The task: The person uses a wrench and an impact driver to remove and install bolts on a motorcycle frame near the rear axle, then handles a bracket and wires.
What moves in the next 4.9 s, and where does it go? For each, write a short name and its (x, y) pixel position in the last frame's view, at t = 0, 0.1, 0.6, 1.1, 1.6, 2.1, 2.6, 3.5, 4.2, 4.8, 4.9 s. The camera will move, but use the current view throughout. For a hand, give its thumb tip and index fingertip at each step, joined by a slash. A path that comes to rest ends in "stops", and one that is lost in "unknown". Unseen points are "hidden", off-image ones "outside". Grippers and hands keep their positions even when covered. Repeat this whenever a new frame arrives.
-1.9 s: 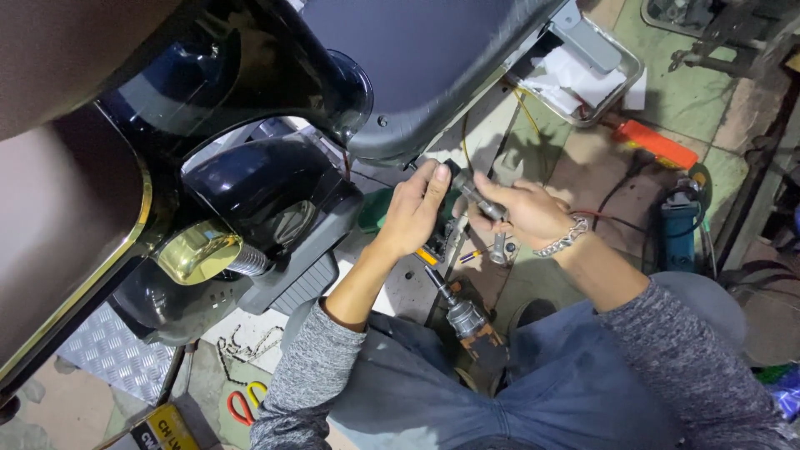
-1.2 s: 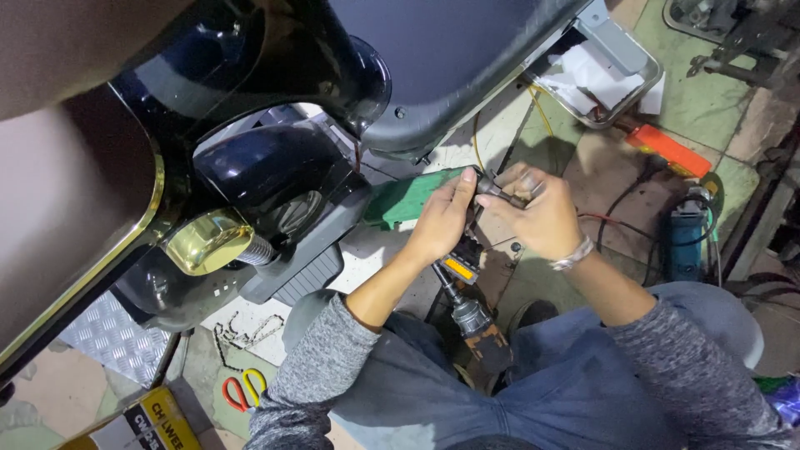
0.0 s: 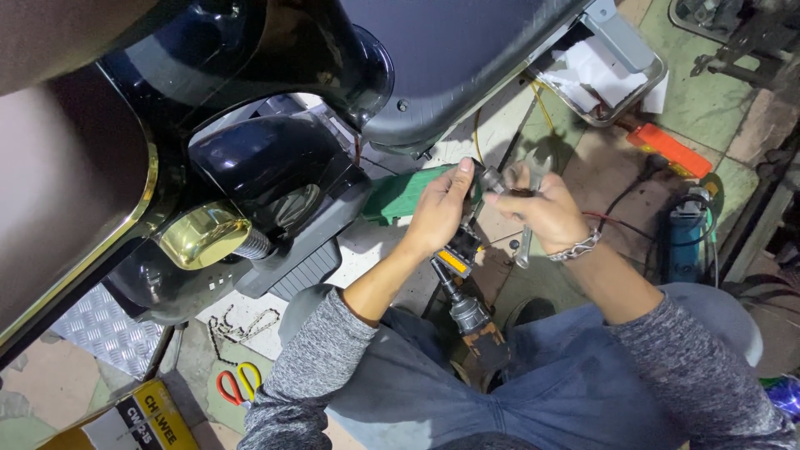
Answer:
silver combination wrench: (529, 212) (528, 214) (476, 220) (451, 241) (441, 241) (420, 241) stops
black pedal with crank arm: (459, 250) (459, 247) (367, 293) (370, 301) (370, 298) (369, 294) stops
dark metal crank puller: (498, 184) (503, 191) (474, 218) hidden hidden hidden hidden hidden hidden hidden hidden
small metal axle bolt: hidden hidden hidden hidden (421, 223) (430, 162) stops
left hand: (473, 155)/(485, 182) (473, 148)/(488, 180) (403, 262)/(397, 262) (401, 267)/(404, 259) (425, 230)/(416, 216) (420, 231)/(417, 226) (422, 237)/(419, 237) (422, 239)/(420, 239) stops
right hand: (487, 186)/(498, 189) (492, 175)/(504, 182) (473, 234)/(481, 218) (458, 248)/(455, 230) (424, 227)/(423, 221) (425, 166)/(438, 157) (424, 163)/(434, 160) (425, 159)/(431, 163) (423, 160)/(434, 159) stops

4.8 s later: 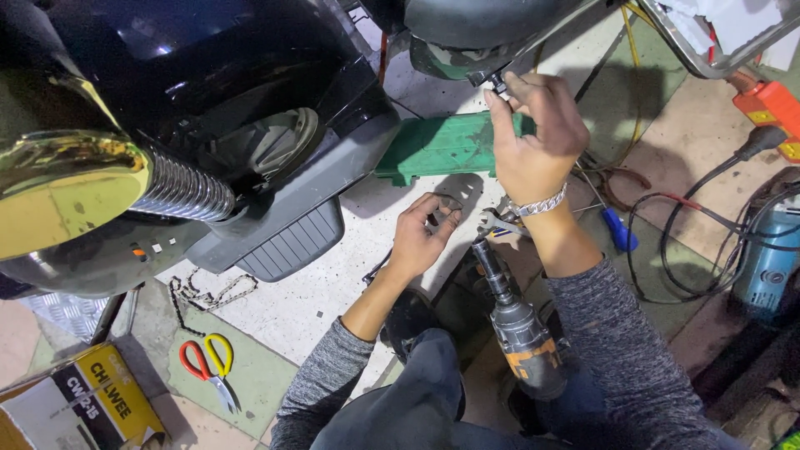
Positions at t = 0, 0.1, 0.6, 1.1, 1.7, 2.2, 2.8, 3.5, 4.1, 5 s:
orange and black impact driver: (520, 335) (520, 335) (520, 335) (520, 335) (520, 335) (521, 331) (567, 226) (551, 206) (552, 201) (495, 325)
left hand: (456, 214)/(450, 216) (456, 213)/(450, 217) (458, 215)/(450, 218) (463, 215)/(455, 219) (461, 215)/(451, 220) (481, 251)/(484, 241) (534, 143)/(532, 140) (526, 115)/(520, 130) (529, 116)/(522, 126) (459, 226)/(470, 252)
right hand: (488, 90)/(509, 84) (491, 86)/(503, 82) (492, 86)/(510, 80) (488, 82)/(506, 98) (518, 80)/(482, 101) (531, 349)/(515, 279) (516, 224)/(502, 258) (497, 212)/(497, 203) (500, 209)/(499, 201) (506, 314)/(514, 268)

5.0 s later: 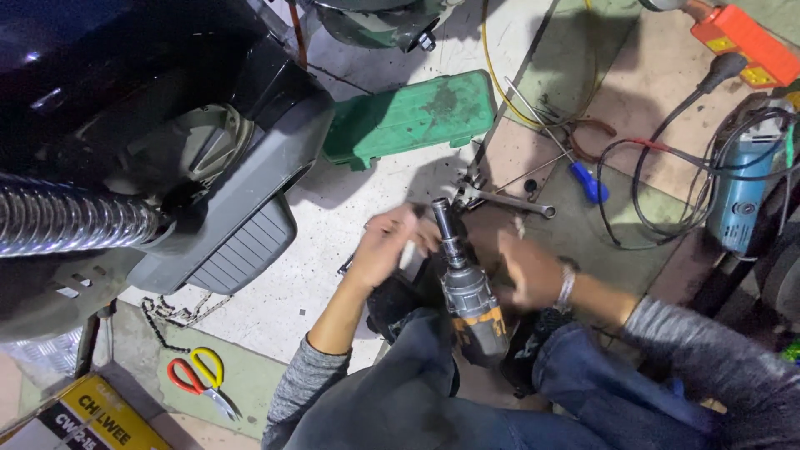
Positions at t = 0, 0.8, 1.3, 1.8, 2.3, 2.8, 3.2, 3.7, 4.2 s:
silver combination wrench: (506, 200) (521, 193) (593, 214) (566, 202) (553, 195) (535, 190) (543, 194) (586, 185) (614, 168)
black pedal with crank arm: (348, 265) (355, 270) (382, 261) (410, 254) (425, 254) (421, 255) (417, 257) (413, 255) (415, 262)
dark metal crank puller: (470, 185) (466, 179) (566, 160) (536, 186) (516, 166) (501, 160) (504, 159) (562, 163) (576, 137)
long blue-handled screwdriver: (586, 180) (586, 180) (586, 180) (586, 180) (586, 180) (586, 180) (586, 180) (586, 180) (594, 131)
left hand: (420, 211)/(437, 235) (371, 245)/(357, 226) (402, 212)/(397, 218) (422, 210)/(428, 191) (465, 195)/(459, 190) (464, 200)/(464, 194) (461, 198)/(456, 202) (450, 186)/(451, 194) (456, 198)/(450, 209)
right hand: (489, 288)/(490, 241) (491, 206)/(485, 175) (556, 172)/(582, 191) (526, 200)/(539, 181) (478, 193)/(485, 181) (469, 195)/(480, 193) (477, 197)/(493, 197) (547, 183)/(565, 167) (571, 165)/(577, 147)

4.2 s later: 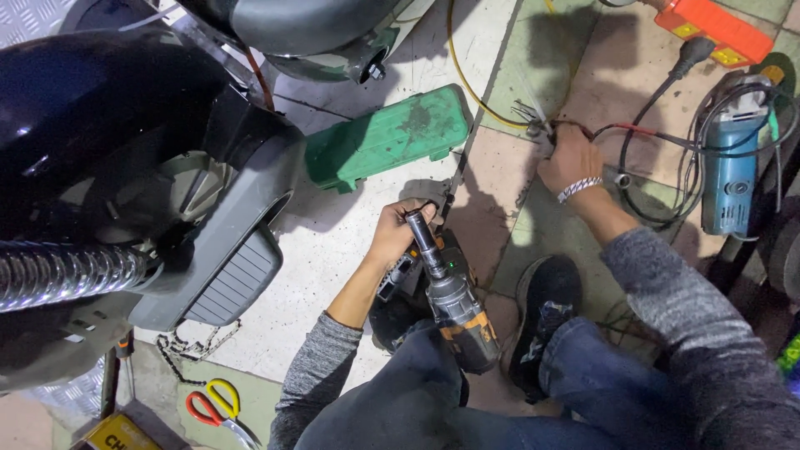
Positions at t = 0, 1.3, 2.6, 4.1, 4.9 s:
orange and black impact driver: (458, 311) (458, 311) (459, 293) hidden hidden
silver combination wrench: (581, 160) (590, 187) (607, 247) hidden hidden
black pedal with crank arm: (400, 273) (380, 277) (336, 337) hidden hidden
dark metal crank puller: (540, 135) (578, 125) hidden hidden hidden
long blue-handled screwdriver: (548, 129) (584, 198) (561, 186) hidden hidden
left hand: (437, 206)/(434, 217) (423, 229)/(418, 225) (493, 280)/(425, 297) unknown
right hand: (553, 160)/(557, 142) (577, 163)/(571, 159) (567, 222)/(574, 237) unknown

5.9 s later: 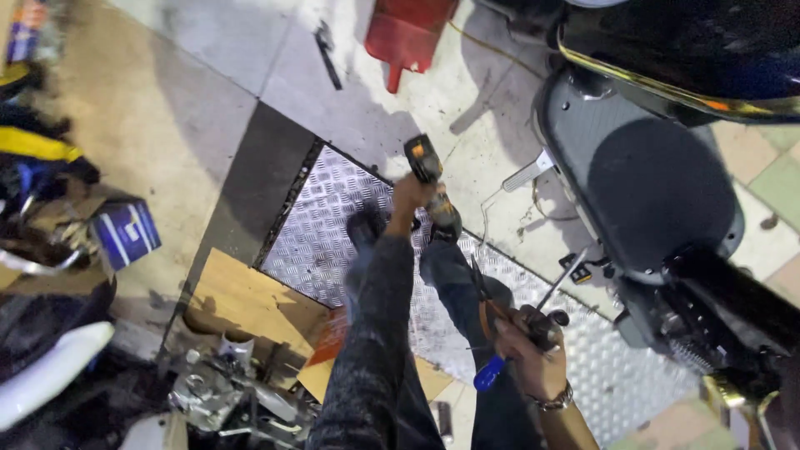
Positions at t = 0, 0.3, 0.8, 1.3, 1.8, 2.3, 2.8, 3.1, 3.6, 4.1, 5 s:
orange and black impact driver: (431, 185) (442, 137) (438, 129) stops
black pedal with crank arm: hidden hidden (368, 129) outside outside outside outside hidden hidden hidden hidden
dark metal crank puller: (548, 326) (516, 241) (507, 201) (547, 165) (634, 194) (593, 214) (602, 241) (617, 346) (568, 321) (557, 315) (532, 207)
long blue-handled screwdriver: (495, 366) (446, 284) (397, 256) (362, 232) (380, 232) (377, 240) (383, 251) (399, 294) (430, 393) (504, 338) (495, 225)
brown-handled pliers: (489, 309) (466, 235) (437, 198) (433, 144) (475, 142) (468, 157) (473, 170) (486, 212) (467, 292) (495, 233) (530, 177)
left hand: (444, 182)/(432, 182) (456, 124)/(437, 121) (402, 62)/(402, 67) outside outside outside outside (545, 136)/(518, 131) (480, 314)/(477, 310) (496, 249)/(493, 235) (525, 197)/(529, 185)
right hand: (497, 323)/(526, 343) (470, 251)/(478, 266) (441, 210)/(445, 216) (436, 169)/(437, 209) (477, 169)/(468, 215) (468, 186)/(460, 222) (479, 192)/(459, 241) (503, 255)/(477, 307) (513, 366)/(484, 356) (535, 301)/(523, 305) (525, 201)/(521, 200)

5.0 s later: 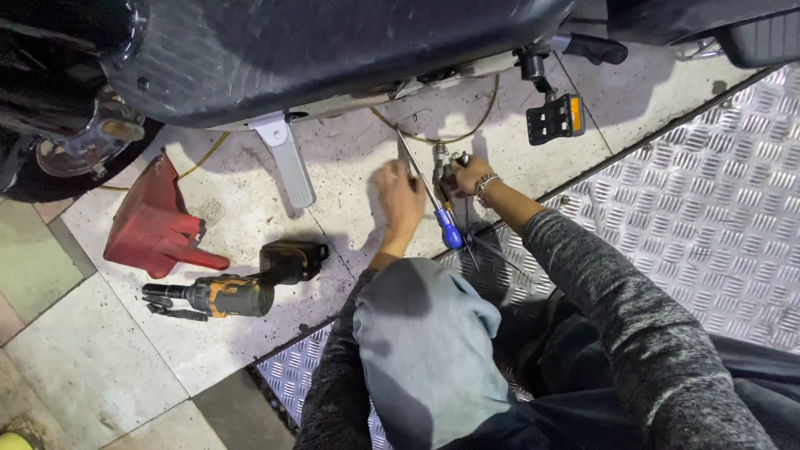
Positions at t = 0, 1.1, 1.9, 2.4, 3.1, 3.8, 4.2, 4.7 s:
orange and black impact driver: (235, 291) (235, 291) (235, 291) (235, 291) (235, 291) (235, 291) (243, 285) (518, 269)
silver combination wrench: (441, 181) (452, 213) stops
dark metal crank puller: (446, 169) (413, 168) stops
small yellow-handled screwdriver: hidden (704, 119) (706, 86) (687, 108) (662, 136) (560, 241) (532, 226) (532, 226)
brown-handled pliers: (402, 160) (403, 187) stops
left hand: (424, 176)/(409, 166) (520, 112)/(503, 84) (517, 99)/(508, 82) (518, 92)/(522, 81) (459, 135)/(462, 134) (364, 258)/(360, 254) (278, 281)/(244, 283) (488, 317)/(476, 271)
right hand: (442, 173)/(449, 176) (569, 92)/(598, 117) (558, 83)/(598, 100) (534, 72)/(565, 85) (532, 148)/(530, 146) (523, 181)/(530, 172) (453, 232)/(447, 211) (499, 291)/(485, 248)

